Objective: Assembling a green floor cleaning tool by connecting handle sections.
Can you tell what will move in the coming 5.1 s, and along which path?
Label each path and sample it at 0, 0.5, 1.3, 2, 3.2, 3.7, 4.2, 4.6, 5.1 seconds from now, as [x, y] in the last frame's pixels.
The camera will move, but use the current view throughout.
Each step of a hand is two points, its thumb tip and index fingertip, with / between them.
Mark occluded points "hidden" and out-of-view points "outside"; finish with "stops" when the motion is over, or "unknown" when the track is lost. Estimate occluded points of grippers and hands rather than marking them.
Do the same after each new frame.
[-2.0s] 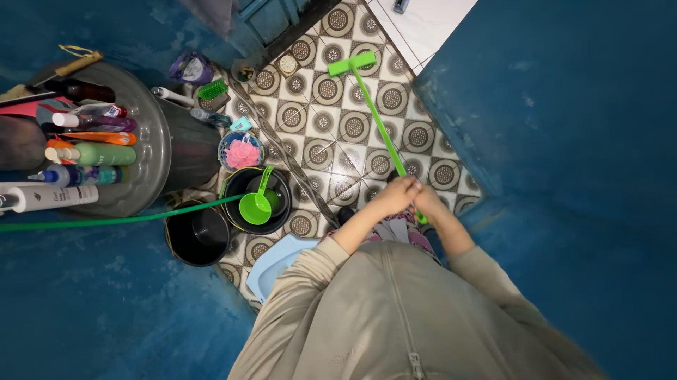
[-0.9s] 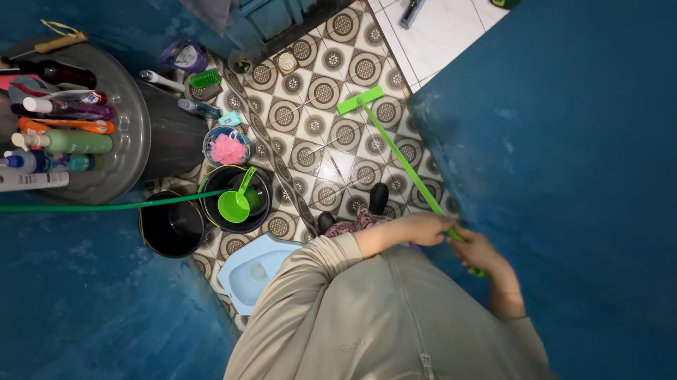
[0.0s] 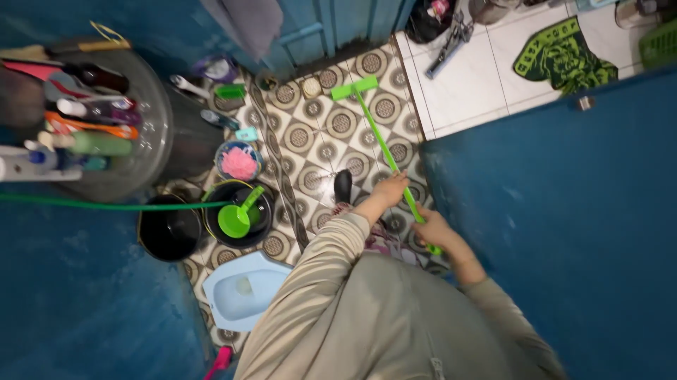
green long-handled floor scrub brush: [385, 150] [335, 138] [342, 103] [411, 54] [353, 91] [399, 57] [385, 61] [356, 87] [360, 92]
left hand: [398, 192]/[406, 181] [356, 161]/[361, 157] [348, 113]/[345, 117] [444, 82]/[441, 87] [357, 98]/[355, 107] [433, 75]/[436, 79] [421, 67]/[419, 77] [362, 103]/[362, 99] [364, 96]/[362, 106]
right hand: [414, 226]/[416, 208] [384, 200]/[381, 183] [362, 102]/[375, 112] [482, 56]/[482, 77] [387, 63]/[400, 72] [482, 42]/[486, 50] [477, 38]/[473, 35] [388, 56]/[402, 69] [396, 63]/[408, 73]

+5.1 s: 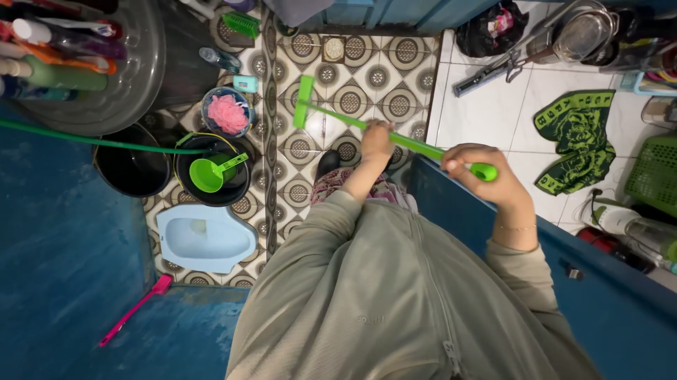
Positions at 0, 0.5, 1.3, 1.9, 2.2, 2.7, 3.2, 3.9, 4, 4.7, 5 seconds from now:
green long-handled floor scrub brush: [395, 138] [456, 120] [404, 133] [380, 141] [440, 151] [467, 132] [402, 142] [378, 152] [389, 153] [494, 168] [443, 170]
left hand: [393, 125]/[387, 132] [485, 135]/[479, 141] [402, 122]/[398, 131] [377, 133]/[374, 134] [436, 140]/[434, 145] [502, 147]/[492, 152] [402, 133]/[397, 136] [376, 137]/[366, 140] [382, 143]/[378, 143] [490, 158]/[482, 161] [443, 156]/[435, 156]
right hand: [449, 164]/[455, 178] [552, 186]/[548, 196] [468, 155]/[468, 161] [434, 166]/[441, 178] [504, 191]/[510, 198] [566, 198]/[561, 209] [462, 175]/[462, 173] [432, 182]/[439, 192] [445, 185]/[453, 196] [558, 214]/[553, 222] [507, 214]/[505, 226]

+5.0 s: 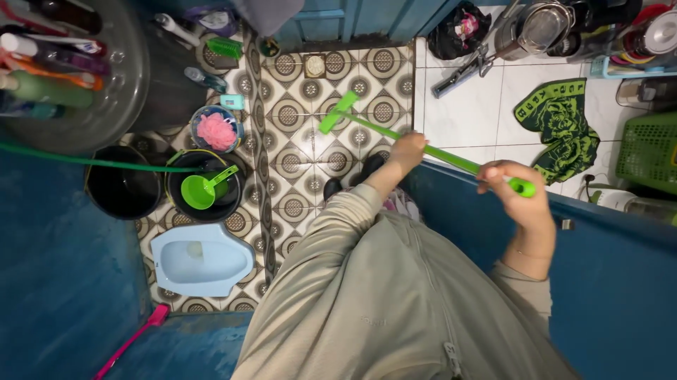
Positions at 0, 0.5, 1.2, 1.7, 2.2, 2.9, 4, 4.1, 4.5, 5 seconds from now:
green long-handled floor scrub brush: [427, 150] [359, 174] [394, 176] [468, 188] [404, 176] [369, 184] [330, 148] [329, 148] [345, 172] [361, 179]
left hand: [428, 143]/[420, 145] [360, 160]/[354, 164] [388, 175]/[388, 166] [466, 179]/[458, 177] [401, 165]/[398, 166] [369, 169]/[365, 171] [352, 160]/[350, 162] [348, 158]/[349, 160] [375, 184]/[375, 187] [371, 177]/[367, 171]
right hand: [489, 171]/[490, 184] [396, 208]/[400, 217] [431, 219]/[436, 232] [512, 229]/[510, 244] [456, 214]/[455, 221] [409, 229]/[412, 237] [380, 222]/[380, 208] [376, 221]/[377, 207] [410, 248]/[410, 236] [412, 192]/[422, 196]

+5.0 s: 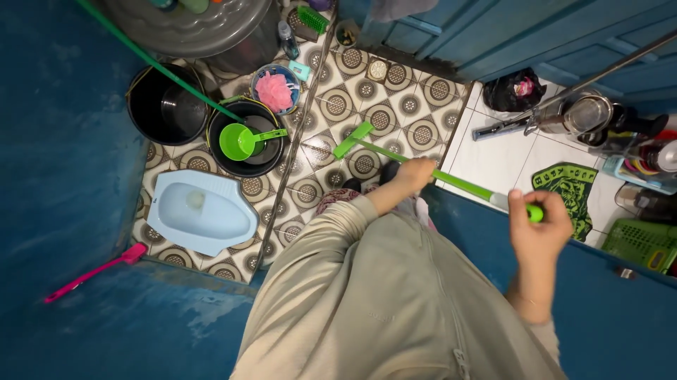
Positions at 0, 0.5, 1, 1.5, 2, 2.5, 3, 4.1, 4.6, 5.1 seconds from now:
green long-handled floor scrub brush: [437, 174] [425, 97] [406, 36] [387, 24] [354, 8] outside outside outside outside outside
left hand: [428, 180]/[426, 173] [424, 107]/[417, 97] [403, 54]/[401, 51] [382, 52]/[377, 45] [360, 40]/[351, 32] [347, 17]/[341, 10] [346, 18]/[344, 13] [352, 34]/[347, 29] [366, 14]/[364, 4] [367, 33]/[363, 24]
right hand: [516, 193]/[525, 200] [507, 57]/[516, 98] [440, 16]/[480, 2] outside outside outside outside outside outside outside

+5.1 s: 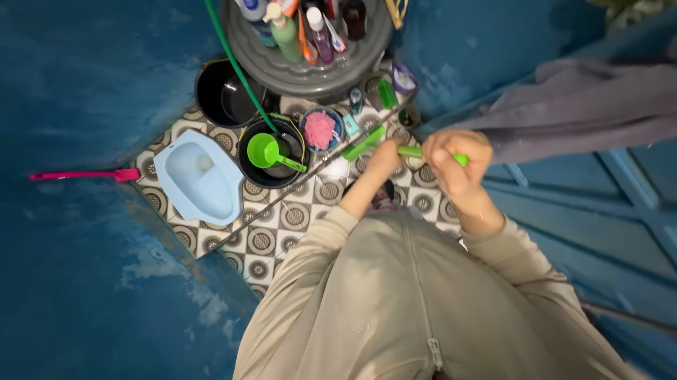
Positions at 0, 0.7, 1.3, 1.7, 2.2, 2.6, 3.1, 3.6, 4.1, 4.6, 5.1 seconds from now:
green long-handled floor scrub brush: [405, 151] [410, 156] [416, 157] [407, 157] [391, 163] [377, 167] [365, 182] [346, 207] [334, 200] [313, 228] [307, 215]
left hand: [404, 156]/[406, 147] [417, 153]/[417, 144] [427, 147]/[420, 152] [422, 143]/[416, 149] [408, 146]/[405, 154] [394, 153]/[393, 160] [383, 164]/[378, 173] [373, 183]/[368, 186] [354, 184]/[352, 184] [343, 196]/[340, 205] [333, 196]/[328, 198]
right hand: [430, 149]/[443, 172] [425, 151]/[439, 171] [459, 147]/[466, 164] [451, 146]/[458, 161] [437, 159]/[442, 169] [428, 161]/[434, 173] [389, 176]/[403, 196] [349, 242]/[379, 252] [316, 213]/[342, 228] [311, 260]/[334, 274] [277, 232]/[306, 244]

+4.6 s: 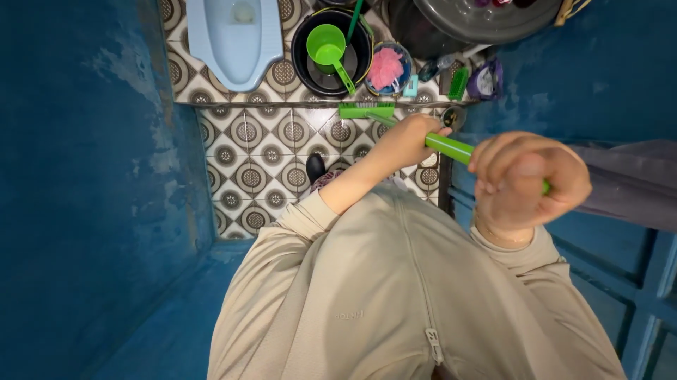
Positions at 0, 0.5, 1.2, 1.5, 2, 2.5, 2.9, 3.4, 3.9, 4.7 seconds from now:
green long-handled floor scrub brush: [434, 141] [391, 131] [371, 136] [368, 141] [353, 149] [344, 157] [335, 147] [335, 166] [347, 144] [394, 138]
left hand: [448, 136]/[432, 143] [398, 135]/[391, 133] [382, 135]/[374, 138] [380, 139]/[373, 139] [370, 146]/[364, 144] [371, 147]/[362, 150] [351, 148]/[348, 143] [366, 153]/[356, 154] [366, 143]/[366, 133] [398, 139]/[397, 135]
right hand: [521, 158]/[505, 189] [415, 118]/[418, 152] [389, 128]/[392, 160] [387, 133]/[386, 168] [353, 153]/[362, 181] [363, 175]/[369, 203] [327, 148]/[335, 173] [363, 198]/[367, 221] [352, 151]/[349, 154] [418, 133]/[418, 163]

